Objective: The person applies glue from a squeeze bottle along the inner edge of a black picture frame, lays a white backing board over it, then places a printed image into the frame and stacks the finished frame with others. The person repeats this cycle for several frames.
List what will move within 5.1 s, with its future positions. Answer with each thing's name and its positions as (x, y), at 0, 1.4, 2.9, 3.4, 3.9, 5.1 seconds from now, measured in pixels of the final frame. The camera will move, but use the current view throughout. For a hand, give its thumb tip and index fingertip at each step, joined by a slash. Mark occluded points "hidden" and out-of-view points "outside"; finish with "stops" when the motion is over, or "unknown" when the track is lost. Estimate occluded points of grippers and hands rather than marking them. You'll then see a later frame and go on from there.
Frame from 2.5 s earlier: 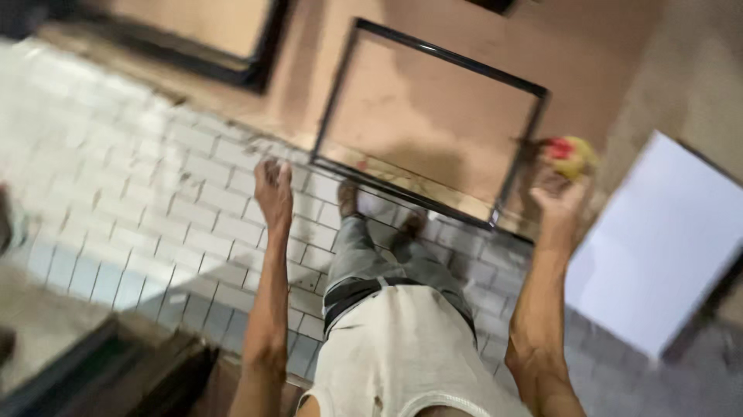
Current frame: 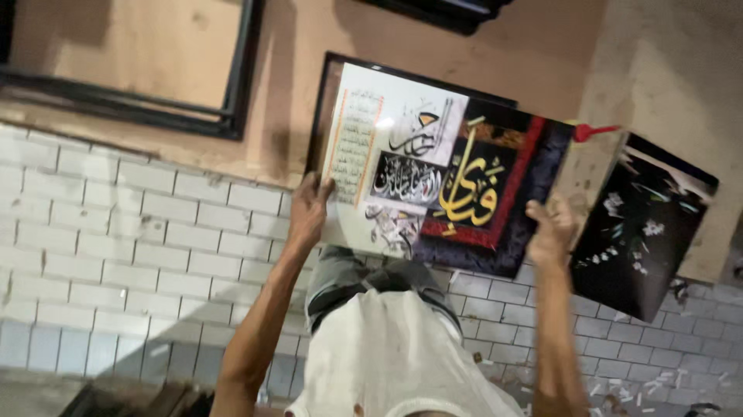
Arabic calligraphy print: (439, 171) (406, 150) (403, 150) (401, 147) (400, 145) outside
black picture frame: (412, 141) (407, 148) (405, 150) (403, 147) (402, 146) outside
left hand: (331, 178)/(332, 174) (336, 165)/(312, 135) (300, 200)/(280, 197) (374, 219)/(384, 175) (332, 182)/(296, 160) (471, 9)/outside
right hand: (542, 204)/(550, 194) (480, 183)/(501, 164) (479, 221)/(499, 202) (411, 125)/(428, 61) (460, 180)/(488, 147) outside

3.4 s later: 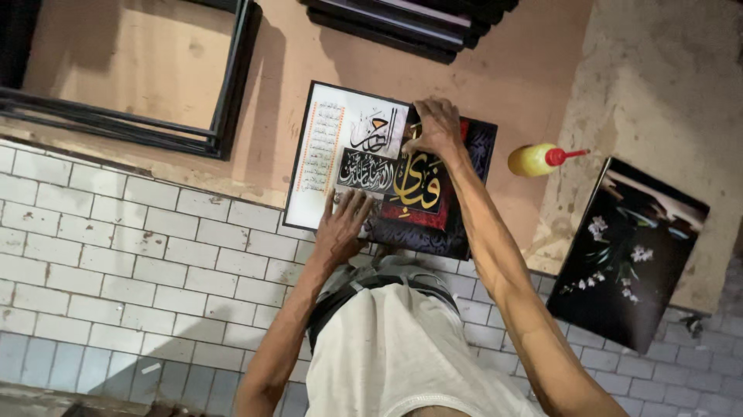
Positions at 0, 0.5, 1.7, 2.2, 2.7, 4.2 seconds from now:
yellow glue bottle with red nozzle: (535, 160) (535, 160) (535, 160) (535, 160) (535, 160) (621, 234)
Arabic calligraphy print: (390, 170) (389, 169) outside outside outside hidden
black picture frame: (390, 170) (389, 169) outside outside outside hidden
black picture frame: (122, 60) (122, 60) (122, 60) (122, 60) (122, 60) (225, 61)
left hand: (362, 239)/(371, 197) (321, 203)/(286, 181) (444, 44)/(439, 26) outside outside (337, 180)/(336, 169)
right hand: (398, 149)/(413, 90) (446, 203)/(474, 172) outside outside (541, 169)/(540, 159) (630, 248)/(616, 220)

